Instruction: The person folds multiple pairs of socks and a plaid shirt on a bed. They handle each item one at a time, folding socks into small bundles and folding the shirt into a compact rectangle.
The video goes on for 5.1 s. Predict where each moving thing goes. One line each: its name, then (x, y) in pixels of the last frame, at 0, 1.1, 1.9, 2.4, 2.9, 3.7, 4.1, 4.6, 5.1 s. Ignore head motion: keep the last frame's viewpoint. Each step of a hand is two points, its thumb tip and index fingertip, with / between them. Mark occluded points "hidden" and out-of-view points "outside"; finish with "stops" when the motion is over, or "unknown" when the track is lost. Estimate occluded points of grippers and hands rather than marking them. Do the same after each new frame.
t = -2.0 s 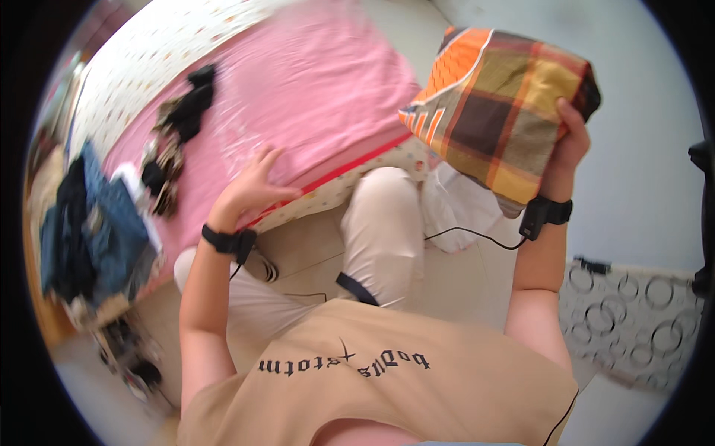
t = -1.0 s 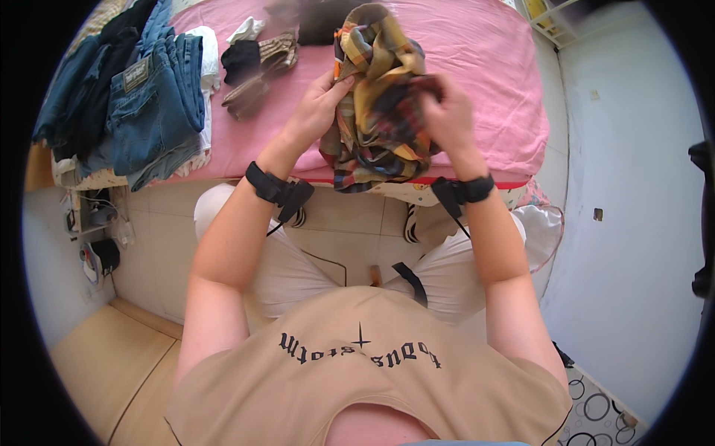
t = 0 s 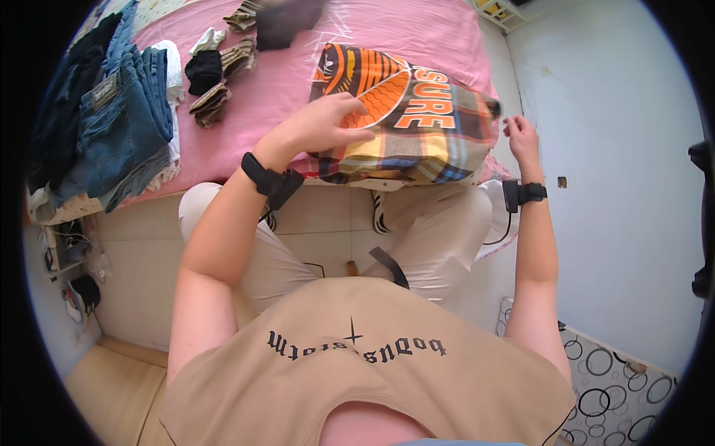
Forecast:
yellow and brown plaid shirt with orange print: (400, 117) (530, 70) (583, 148) (520, 201) (511, 158) (383, 92) (385, 84) (375, 87) (377, 84)
right hand: (506, 121)/(506, 119) (662, 147)/(657, 98) unknown

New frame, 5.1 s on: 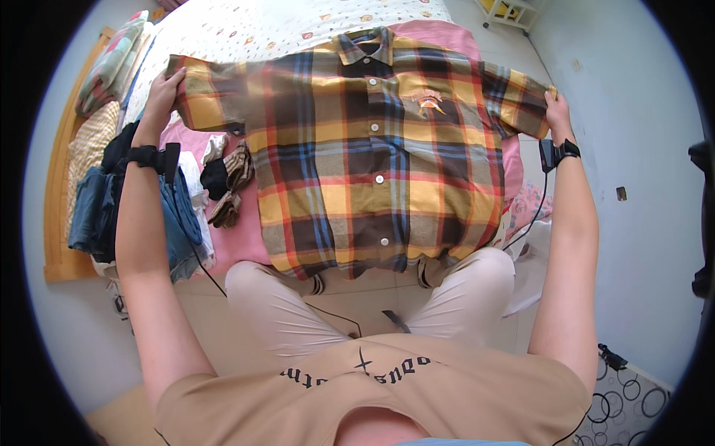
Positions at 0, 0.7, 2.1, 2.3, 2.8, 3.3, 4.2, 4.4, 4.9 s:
yellow and brown plaid shirt with orange print: (374, 154) (382, 161) (382, 281) (390, 316) (383, 140) (380, 149) (379, 165) (382, 210) (392, 167)
left hand: (185, 68)/(189, 68) (335, 181)/(326, 148) (224, 306)/(230, 302) (192, 326)/(198, 322) (222, 104)/(235, 95) (341, 223)/(336, 169) (299, 219)/(304, 207) (257, 218)/(260, 200) (257, 81)/(260, 75)
right hand: (545, 89)/(545, 91) (375, 52)/(379, 47) (550, 284)/(536, 286) (593, 293)/(579, 286) (541, 77)/(525, 68) (451, 210)/(435, 159) (485, 198)/(478, 188) (521, 196)/(508, 186) (506, 63)/(510, 66)

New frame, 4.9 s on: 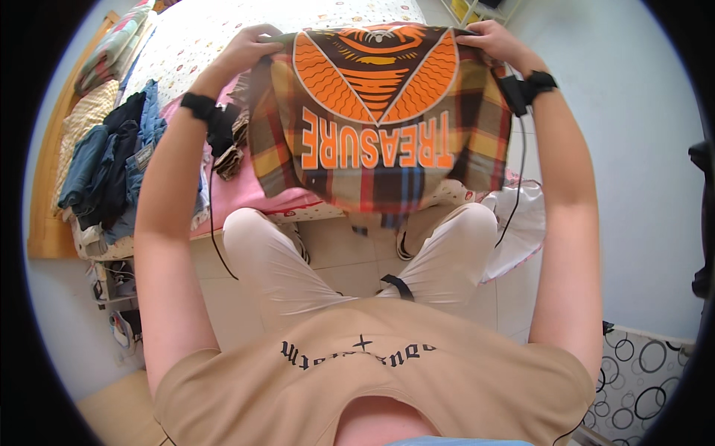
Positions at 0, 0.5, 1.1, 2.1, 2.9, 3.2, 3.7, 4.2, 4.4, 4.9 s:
left hand: (280, 46)/(281, 44) (346, 149)/(332, 111) (312, 142)/(317, 133) (329, 134)/(329, 108) (339, 152)/(331, 128) (351, 185)/(355, 159) (338, 174)/(342, 168) (338, 170)/(346, 162) (321, 143)/(319, 127) (300, 136)/(283, 128)
right hand: (462, 42)/(466, 46) (451, 110)/(467, 105) (430, 140)/(432, 142) (420, 137)/(415, 115) (435, 150)/(436, 124) (404, 183)/(401, 153) (401, 173)/(406, 170) (421, 147)/(422, 146) (461, 124)/(469, 126) (460, 124)/(454, 126)

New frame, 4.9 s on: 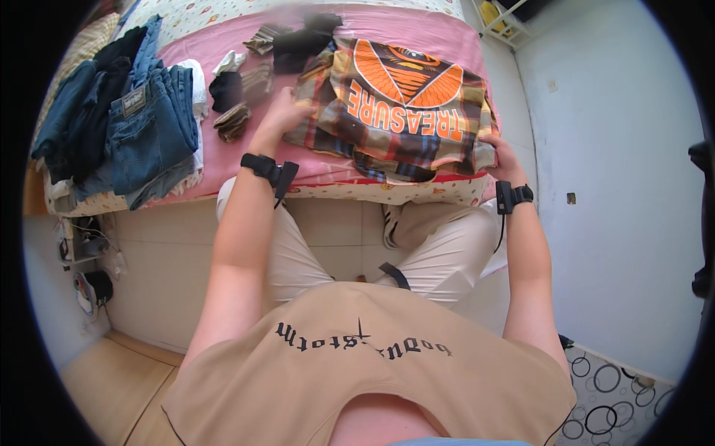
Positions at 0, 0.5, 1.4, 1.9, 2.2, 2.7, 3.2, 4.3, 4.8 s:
yellow and brown plaid shirt with orange print: (397, 109) (367, 102) (370, 101) (372, 104) (378, 104) (378, 115) (390, 121) (399, 141) (389, 143)
left hand: (315, 108)/(296, 94) (310, 72)/(308, 92) (328, 98)/(303, 90) (340, 103)/(313, 76) (358, 120)/(343, 85) (325, 87)/(320, 67) (352, 59)/(357, 37) (331, 139)/(338, 121) (367, 164)/(366, 110)
right hand: (482, 136)/(475, 135) (340, 86)/(339, 69) (393, 102)/(426, 85) (405, 103)/(417, 73) (422, 58)/(428, 33) (486, 81)/(473, 75) (457, 88)/(457, 75) (465, 158)/(468, 145) (427, 158)/(438, 115)

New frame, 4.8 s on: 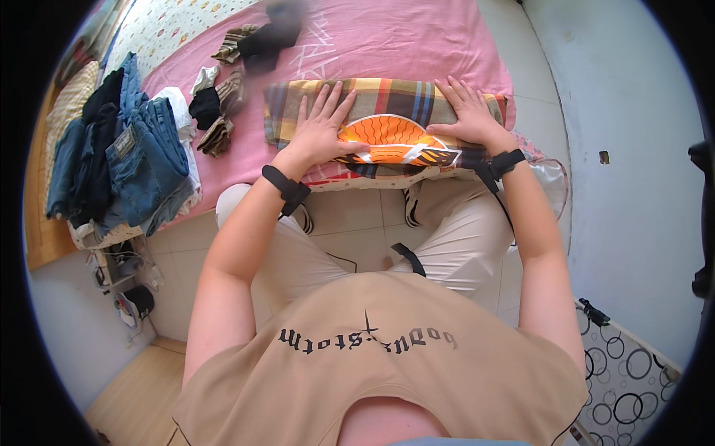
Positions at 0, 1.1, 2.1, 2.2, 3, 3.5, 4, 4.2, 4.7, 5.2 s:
yellow and brown plaid shirt with orange print: (385, 123) (383, 67) (378, 97) (374, 96) (283, 114) (312, 110) (322, 107) (319, 99) (318, 95) hidden
left hand: (364, 149)/(353, 92) (259, 116)/(265, 108) (403, 146)/(372, 90) (402, 149)/(370, 94) (347, 154)/(347, 140) (330, 139)/(294, 88) (345, 120)/(330, 75) (357, 137)/(351, 78) (331, 135)/(335, 74) unknown
right hand: (430, 132)/(437, 82) (492, 95)/(490, 82) (488, 73)/(481, 70) (481, 57)/(472, 54) (317, 103)/(304, 91) (357, 122)/(338, 100) (563, 146)/(562, 127) (588, 199)/(583, 194) (471, 172)/(476, 162) (473, 165)/(474, 146)

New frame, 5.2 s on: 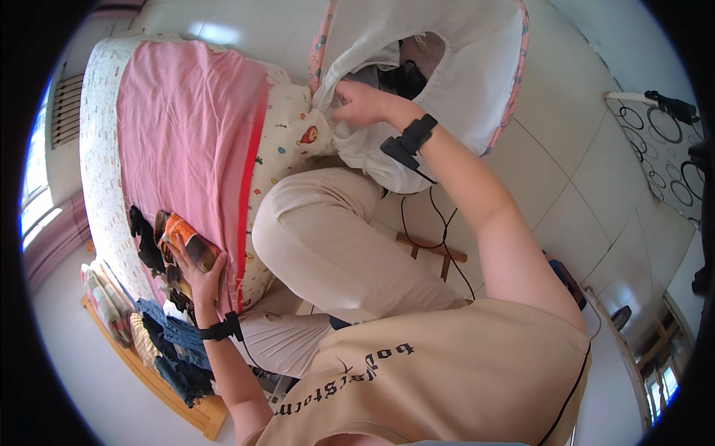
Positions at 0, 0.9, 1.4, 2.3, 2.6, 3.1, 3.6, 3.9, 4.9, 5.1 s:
yellow and brown plaid shirt with orange print: hidden hidden hidden (185, 253) (179, 281) (171, 329) (177, 354) (196, 342) (189, 389) (189, 389)
pale blue and white striped garment: hidden hidden hidden (462, 62) (498, 58) outside hidden (102, 185) (163, 265) (140, 315)
right hand: (337, 111)/(319, 92) (383, 90)/(383, 87) (410, 59)/(414, 56) (476, 46)/(470, 43) (537, 64)/(528, 60) (634, 10)/outside unknown

